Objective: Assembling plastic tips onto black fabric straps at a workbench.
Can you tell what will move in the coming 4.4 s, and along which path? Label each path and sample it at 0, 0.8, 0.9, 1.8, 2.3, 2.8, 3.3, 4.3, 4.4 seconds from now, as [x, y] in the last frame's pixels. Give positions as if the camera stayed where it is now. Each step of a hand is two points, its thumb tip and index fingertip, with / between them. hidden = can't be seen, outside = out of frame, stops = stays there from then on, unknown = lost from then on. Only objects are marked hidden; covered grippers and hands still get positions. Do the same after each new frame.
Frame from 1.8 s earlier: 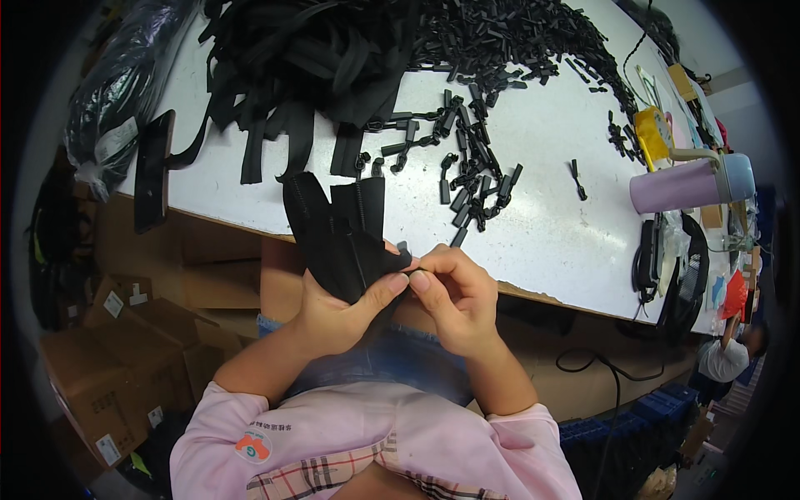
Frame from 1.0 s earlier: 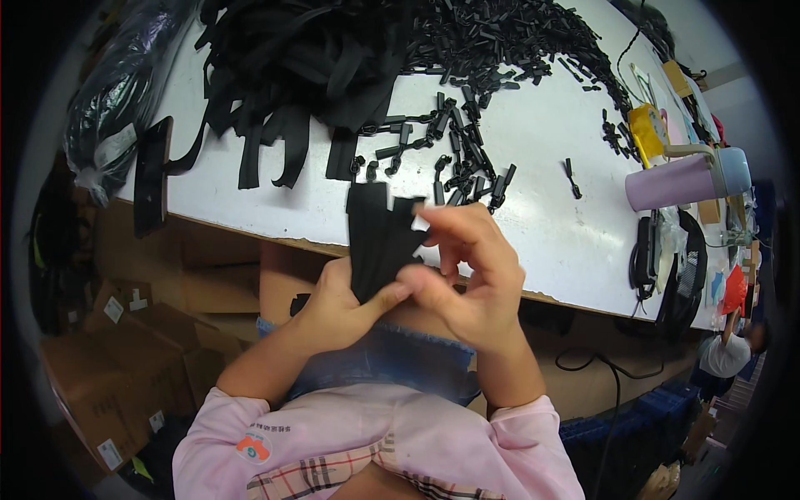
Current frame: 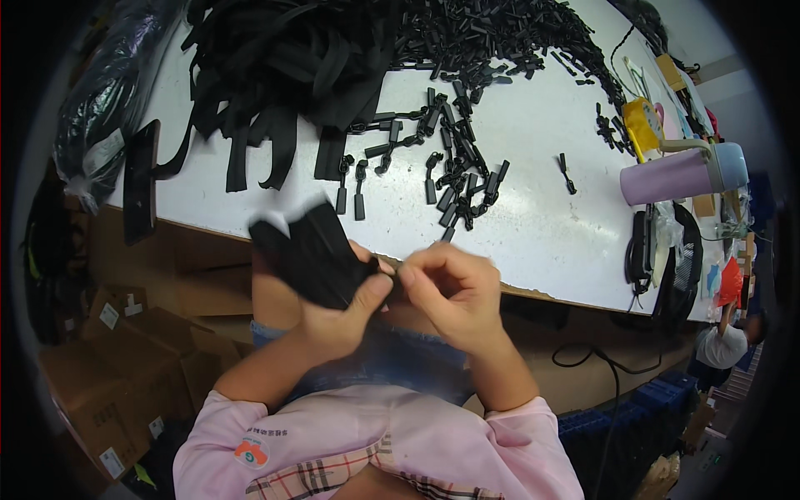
bundle of black fabric straps: [319, 260] [341, 232] [345, 234] [340, 241] [337, 239] [340, 240] [337, 240] [344, 245] [345, 244]
black plastic zipper pull: [468, 214] [478, 214] [475, 218] [420, 239] hidden hidden hidden hidden hidden
left hand: [389, 284]/[385, 272] [390, 271]/[390, 254] [393, 273]/[394, 256] [398, 276]/[399, 261] [398, 285]/[401, 261] [397, 287]/[402, 267] [397, 282]/[402, 259] [400, 278]/[405, 252] [400, 279]/[404, 252]
right hand: [413, 267]/[416, 264] [482, 220]/[484, 210] [479, 220]/[483, 214] [416, 272]/[419, 263] [421, 282]/[424, 276] [416, 286]/[419, 284] [411, 281]/[414, 279] [414, 279]/[415, 277] [417, 280]/[414, 279]

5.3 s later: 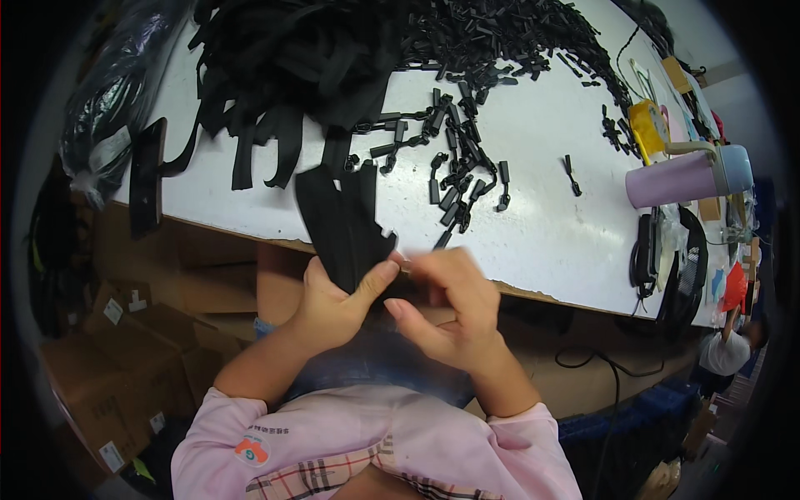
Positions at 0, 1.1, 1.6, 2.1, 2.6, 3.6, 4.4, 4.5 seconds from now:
bundle of black fabric straps: [346, 234] [377, 255] [355, 295] [364, 232] [366, 241] [355, 237] [353, 240] [352, 243]
black plastic zipper pull: [504, 184] [504, 184] [504, 184] [520, 192] [426, 244] hidden hidden hidden
left hand: [390, 267]/[391, 258] [426, 312]/[423, 287] [415, 303]/[419, 284] [406, 275]/[409, 258] [418, 280]/[418, 265] [410, 286]/[414, 266] [414, 281]/[416, 258] [416, 281]/[415, 261]
right hand: [393, 301]/[410, 262] [426, 303]/[444, 304] [424, 292]/[428, 294] [507, 222]/[509, 205] [436, 276]/[444, 264] [428, 285]/[429, 282] [427, 281]/[422, 281] [427, 282]/[421, 281]

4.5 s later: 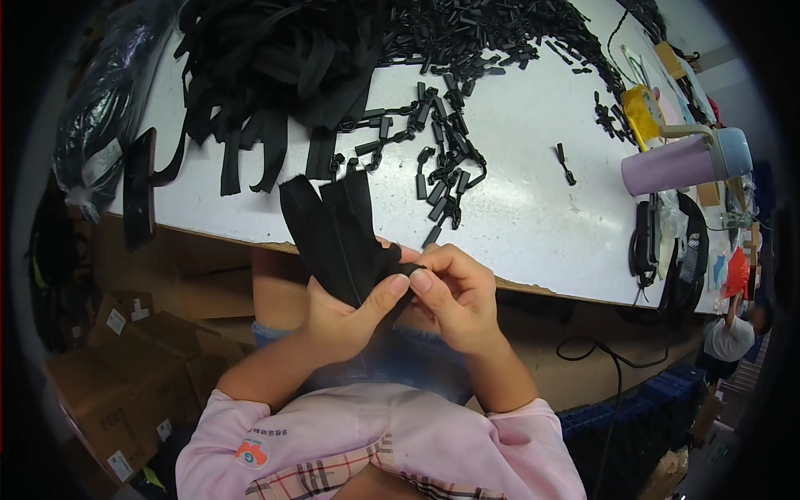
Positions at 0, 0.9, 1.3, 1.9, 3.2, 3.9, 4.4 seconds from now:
bundle of black fabric straps: [339, 242] [353, 244] [345, 256] [347, 237] [331, 234] [352, 240] [358, 239]
black plastic zipper pull: [434, 232] [434, 232] [434, 232] [434, 232] [450, 223] [421, 245] [407, 237]
left hand: [404, 279]/[404, 258] [405, 293]/[408, 274] [403, 294]/[397, 277] [390, 281]/[392, 268] [386, 271]/[387, 259] [404, 282]/[403, 270] [401, 285]/[397, 267]
right hand: [417, 279]/[411, 279] [417, 284]/[419, 271] [416, 292]/[424, 278] [392, 281]/[398, 252] [462, 229]/[459, 211] [434, 269]/[430, 258] [423, 277]/[418, 266]

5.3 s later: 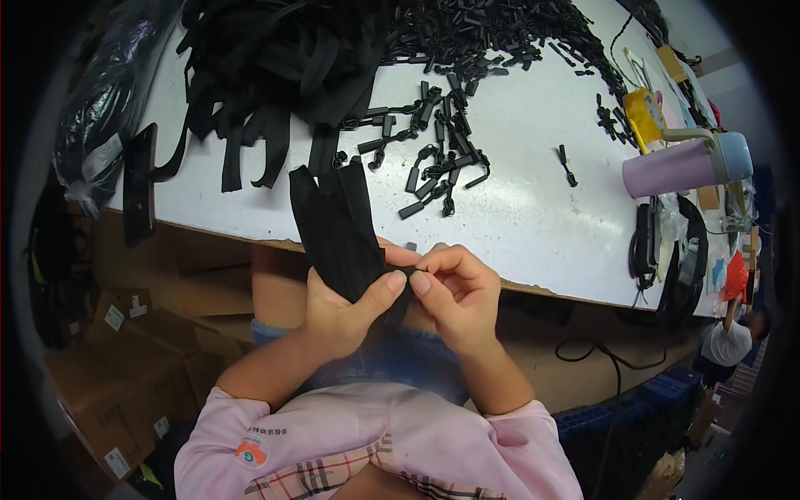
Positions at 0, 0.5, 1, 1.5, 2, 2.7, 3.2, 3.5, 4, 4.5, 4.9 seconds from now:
bundle of black fabric straps: [340, 235] [335, 228] [324, 225] [359, 240] [352, 241] [345, 230] [352, 234] [356, 235] [330, 243] [341, 237] [347, 240]
black plastic zipper pull: [449, 203] [449, 203] [449, 203] [449, 203] [449, 203] [449, 204] [418, 243] [417, 245] [418, 245] [415, 248] [412, 251]
left hand: [401, 278]/[406, 255] [391, 275]/[397, 261] [378, 253]/[381, 251] [399, 298]/[395, 273] [404, 296]/[396, 286] [401, 277]/[400, 264] [405, 274]/[406, 266] [409, 276]/[408, 270] [401, 273]/[398, 249] [404, 280]/[410, 260] [401, 282]/[408, 265]
right hand: [419, 274]/[418, 274] [409, 288]/[413, 280] [379, 322]/[386, 304] [437, 271]/[440, 269] [415, 290]/[419, 288] [452, 220]/[452, 203] [436, 269]/[430, 256] [438, 273]/[430, 262] [416, 272]/[420, 266] [419, 276]/[419, 276] [417, 283]/[412, 278]

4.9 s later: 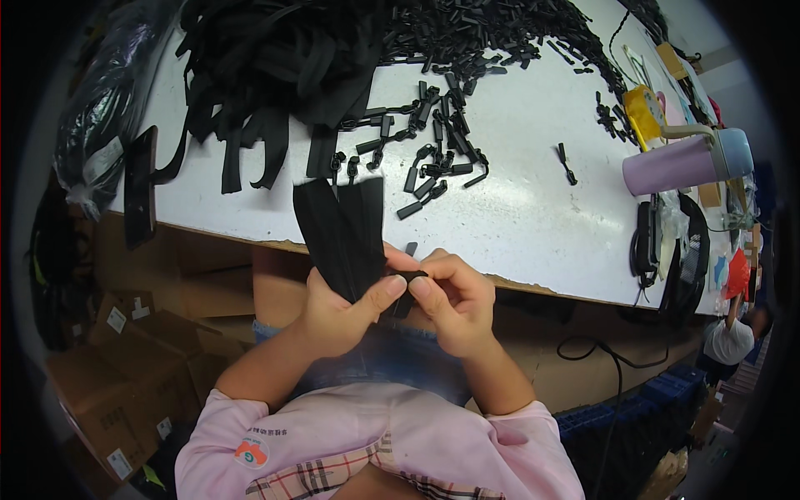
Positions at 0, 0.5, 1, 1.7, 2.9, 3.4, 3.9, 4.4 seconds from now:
bundle of black fabric straps: [345, 240] [328, 230] [346, 262] [358, 243] [358, 243] [314, 245] [375, 249] [349, 245]
left hand: [399, 281]/[406, 265] [384, 262]/[387, 260] [404, 310]/[386, 284] [406, 287]/[403, 279] [407, 286]/[407, 279] [384, 276]/[383, 269] [409, 305]/[408, 279] [409, 285]/[404, 268]
right hand: [415, 283]/[411, 277] [390, 310]/[400, 302] [410, 285]/[414, 281] [408, 281]/[419, 268] [416, 285]/[424, 272] [387, 314]/[394, 305] [423, 278]/[424, 272] [419, 279]/[425, 279]

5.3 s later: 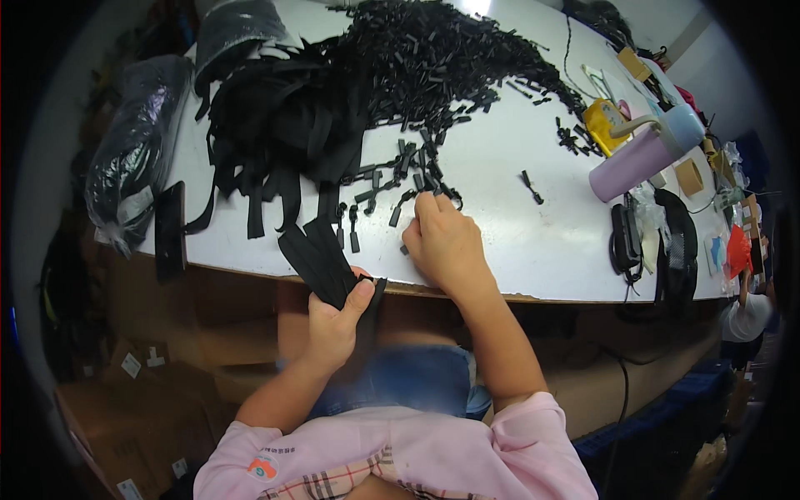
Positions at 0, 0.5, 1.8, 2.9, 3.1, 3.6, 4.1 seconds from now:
bundle of black fabric straps: [322, 265] [341, 271] [349, 278] [324, 277] [322, 284] [315, 278] [325, 268]
left hand: [368, 284]/[367, 280] [386, 294]/[381, 286] [385, 302]/[383, 295] [374, 305]/[380, 288] [376, 305]/[380, 289] [367, 306]/[369, 297] [358, 291]/[363, 291]
right hand: [419, 223]/[426, 217] [431, 231]/[430, 224] [407, 302]/[400, 287] [391, 301]/[392, 297] [388, 310]/[387, 307] [386, 312]/[389, 306] [366, 316]/[367, 284]

